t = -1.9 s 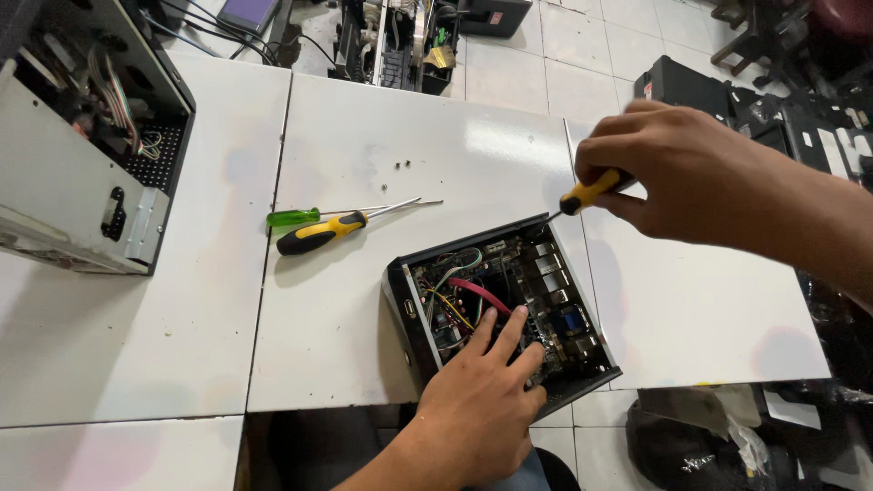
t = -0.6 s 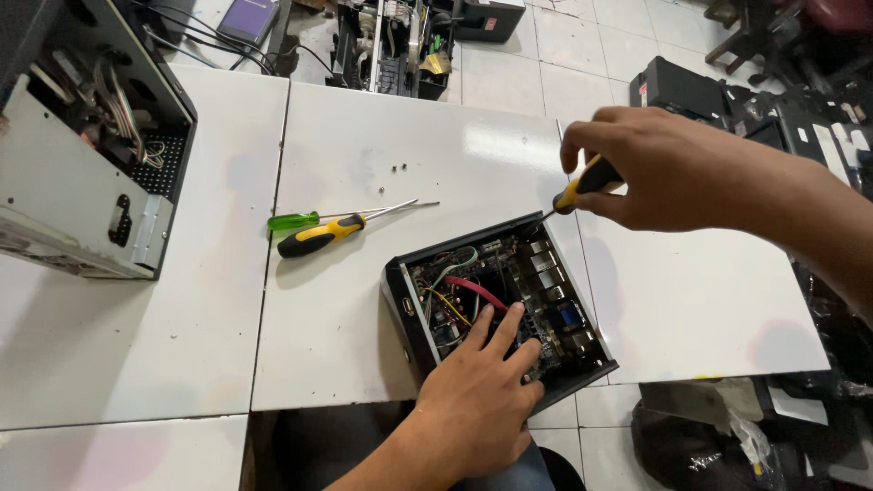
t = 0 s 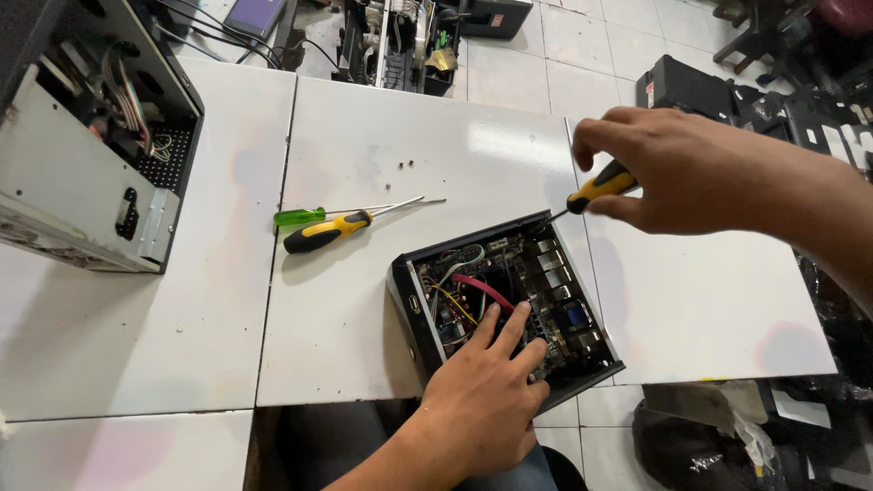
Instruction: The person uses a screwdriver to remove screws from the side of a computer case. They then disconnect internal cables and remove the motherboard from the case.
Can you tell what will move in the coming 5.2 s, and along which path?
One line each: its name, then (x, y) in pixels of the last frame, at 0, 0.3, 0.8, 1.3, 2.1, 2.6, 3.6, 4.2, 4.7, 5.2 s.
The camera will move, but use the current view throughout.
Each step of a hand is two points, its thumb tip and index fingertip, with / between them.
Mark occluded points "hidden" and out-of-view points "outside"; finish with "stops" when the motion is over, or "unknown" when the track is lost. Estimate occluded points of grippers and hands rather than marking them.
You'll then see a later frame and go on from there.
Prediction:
yellow and black screwdriver: (587, 196) (568, 188) (586, 192) (587, 199) (586, 198) (589, 198) (583, 195) (598, 194) (596, 131) (487, 152)
small metal screw: hidden hidden hidden hidden hidden hidden hidden hidden (478, 183) (412, 183)
right hand: (590, 207)/(595, 161) (569, 204)/(591, 153) (613, 189)/(603, 161) (590, 188)/(607, 169) (589, 182)/(606, 174) (600, 204)/(589, 177) (588, 184)/(594, 171) (619, 193)/(613, 180) (629, 120)/(622, 97) (506, 132)/(504, 135)

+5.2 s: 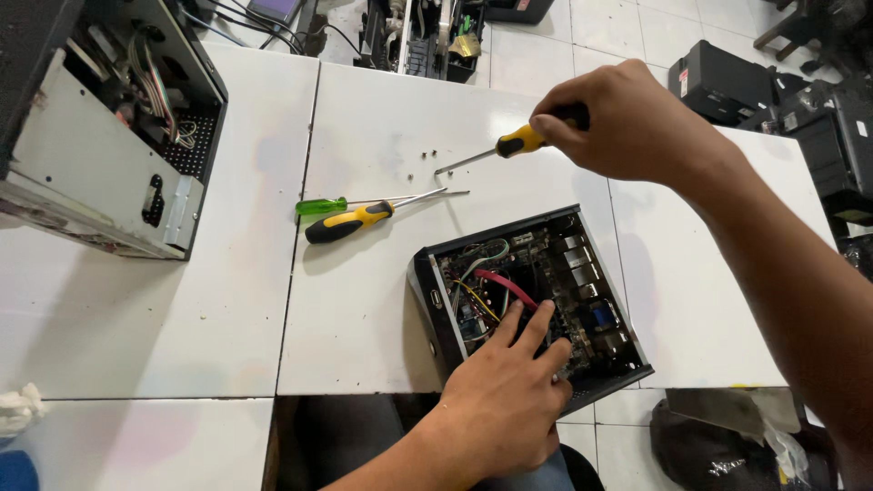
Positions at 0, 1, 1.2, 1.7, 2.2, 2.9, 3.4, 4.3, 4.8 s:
yellow and black screwdriver: (516, 142) (569, 194) stops
grey multicolored wire bundle: (487, 255) (487, 255) (487, 255) (487, 255) (487, 255) (472, 237) (470, 242) (477, 220) (477, 216)
left hand: (563, 434)/(556, 391) (461, 248)/(463, 217) (465, 246)/(456, 204) (462, 243)/(460, 211) (461, 245)/(465, 217) (463, 259)/(462, 236) (461, 256)/(464, 237) (545, 327)/(547, 292) (564, 336)/(554, 280)
right hand: (539, 121)/(535, 125) (601, 185)/(609, 156) (577, 166)/(577, 148) (569, 177)/(557, 178) (558, 195)/(553, 184) (492, 222)/(493, 232) (478, 238)/(480, 238) (480, 216)/(491, 222) (480, 209)/(482, 216)

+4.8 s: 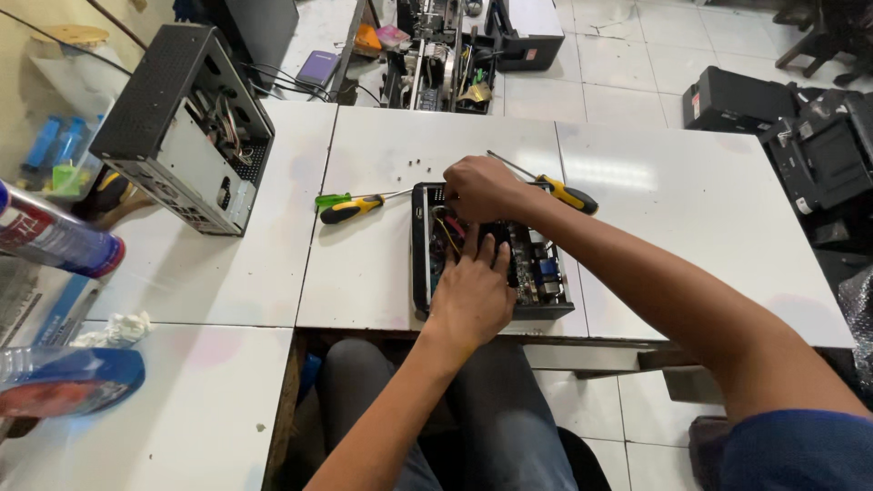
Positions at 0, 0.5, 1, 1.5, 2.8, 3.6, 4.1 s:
grey multicolored wire bundle: (452, 207) (451, 171) (449, 222) (432, 209) (475, 221) (517, 252) (511, 226)
left hand: (508, 284)/(505, 247) (508, 289)/(504, 247) (480, 260)/(477, 247) (438, 196)/(443, 210) (483, 219)/(483, 218) (505, 263)/(520, 188) (521, 233)/(518, 175)
right hand: (452, 201)/(456, 208) (446, 159)/(447, 164) (449, 206)/(449, 205) (485, 195)/(479, 180) (564, 203)/(564, 190) (524, 225)/(520, 223) (525, 201)/(524, 194)

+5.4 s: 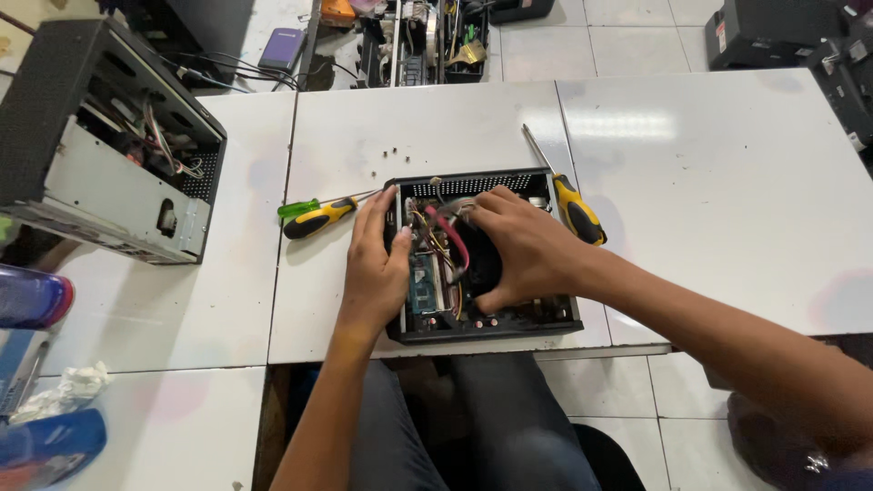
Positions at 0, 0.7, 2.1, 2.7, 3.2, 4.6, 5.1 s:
motherboard with black fan: (486, 262) (494, 257) (500, 261) (497, 259) (503, 260) stops
grey multicolored wire bundle: (423, 209) (423, 209) (431, 187) (404, 158) (435, 149) stops
left hand: (403, 229)/(395, 185) (405, 234)/(392, 192) (484, 218)/(456, 161) (424, 232)/(416, 186) (418, 219)/(414, 200) (494, 292)/(516, 216) (522, 309)/(527, 240)
right hand: (480, 308)/(467, 228) (490, 311)/(465, 218) (491, 306)/(474, 223) (488, 316)/(471, 221) (493, 315)/(473, 220) (537, 167)/(532, 130) (518, 165)/(512, 173)

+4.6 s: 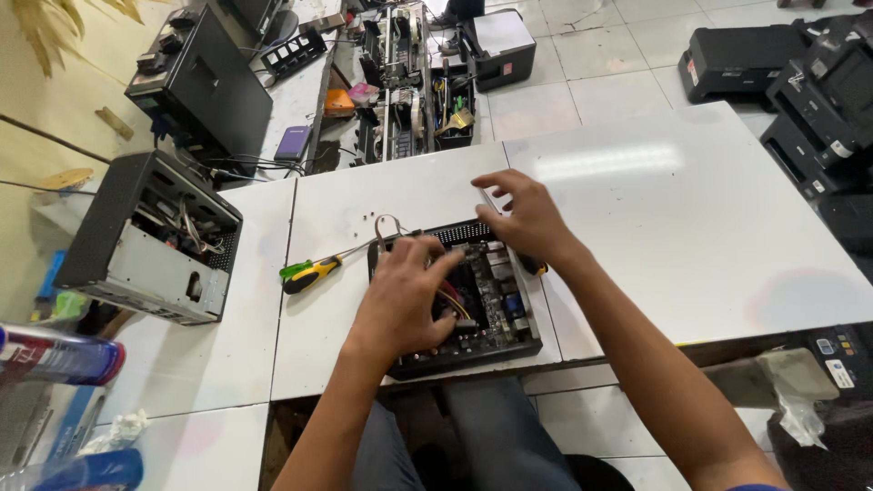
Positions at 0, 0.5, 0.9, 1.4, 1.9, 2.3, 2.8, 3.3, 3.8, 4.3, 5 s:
small black computer case: (454, 299) (454, 299) (451, 300) (445, 300) (429, 294) (426, 298) (430, 301) (426, 299) (427, 299) (424, 296) (412, 293)
motherboard with black fan: (458, 301) (459, 299) (457, 303) (450, 301) (435, 301) (434, 300) (433, 304) (434, 303) (435, 301) (431, 296) (419, 292)
left hand: (446, 323)/(457, 258) (473, 336)/(477, 277) (466, 342)/(466, 260) (462, 340)/(467, 261) (435, 343)/(456, 269) (454, 302)/(372, 252) (455, 315)/(380, 253) (463, 323)/(397, 258) (461, 319)/(401, 251) (453, 307)/(390, 245) (441, 299)/(375, 244)
right hand: (473, 218)/(466, 190) (465, 218)/(464, 224) (460, 216)/(464, 230) (466, 216)/(486, 238) (456, 221)/(470, 241) (452, 231)/(464, 241) (453, 237)/(465, 244) (453, 234)/(460, 241) (454, 230)/(459, 239) (456, 218)/(466, 239) (456, 221)/(460, 233)

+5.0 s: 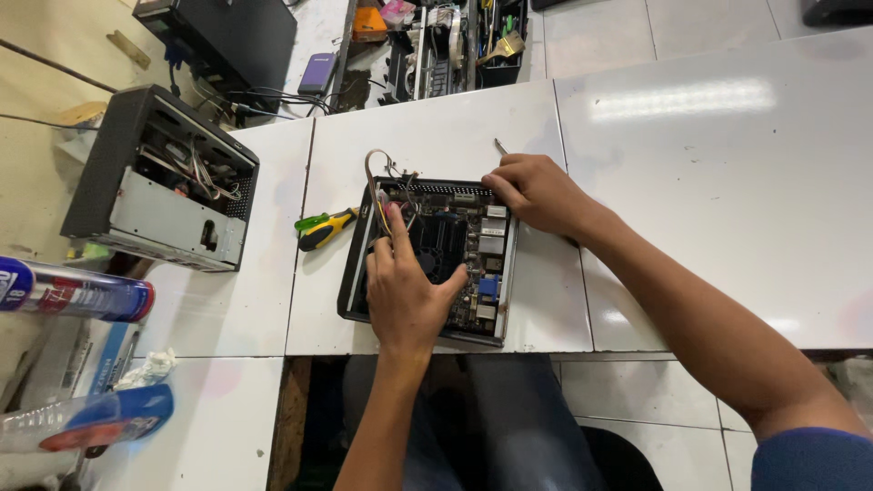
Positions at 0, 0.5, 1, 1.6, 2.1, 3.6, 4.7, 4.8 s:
yellow and black screwdriver: (535, 192) (535, 192) (535, 192) (535, 192) (559, 168) (539, 220) stops
grey multicolored wire bundle: (372, 157) (372, 157) (372, 157) (286, 192) (326, 257) (301, 262) (299, 283) (313, 262)
left hand: (460, 270)/(389, 204) (424, 249)/(403, 214) (397, 201)/(373, 176) (369, 189)/(370, 179) (407, 266)/(405, 204) (384, 209)/(387, 215) (389, 226)/(383, 202) (392, 227)/(388, 196)
right hand: (485, 179)/(488, 193) (468, 229)/(468, 204) (442, 232)/(437, 199) (432, 237)/(427, 223) (554, 188)/(565, 154) (416, 295)/(416, 208) (406, 303)/(410, 201) (407, 305)/(411, 201)

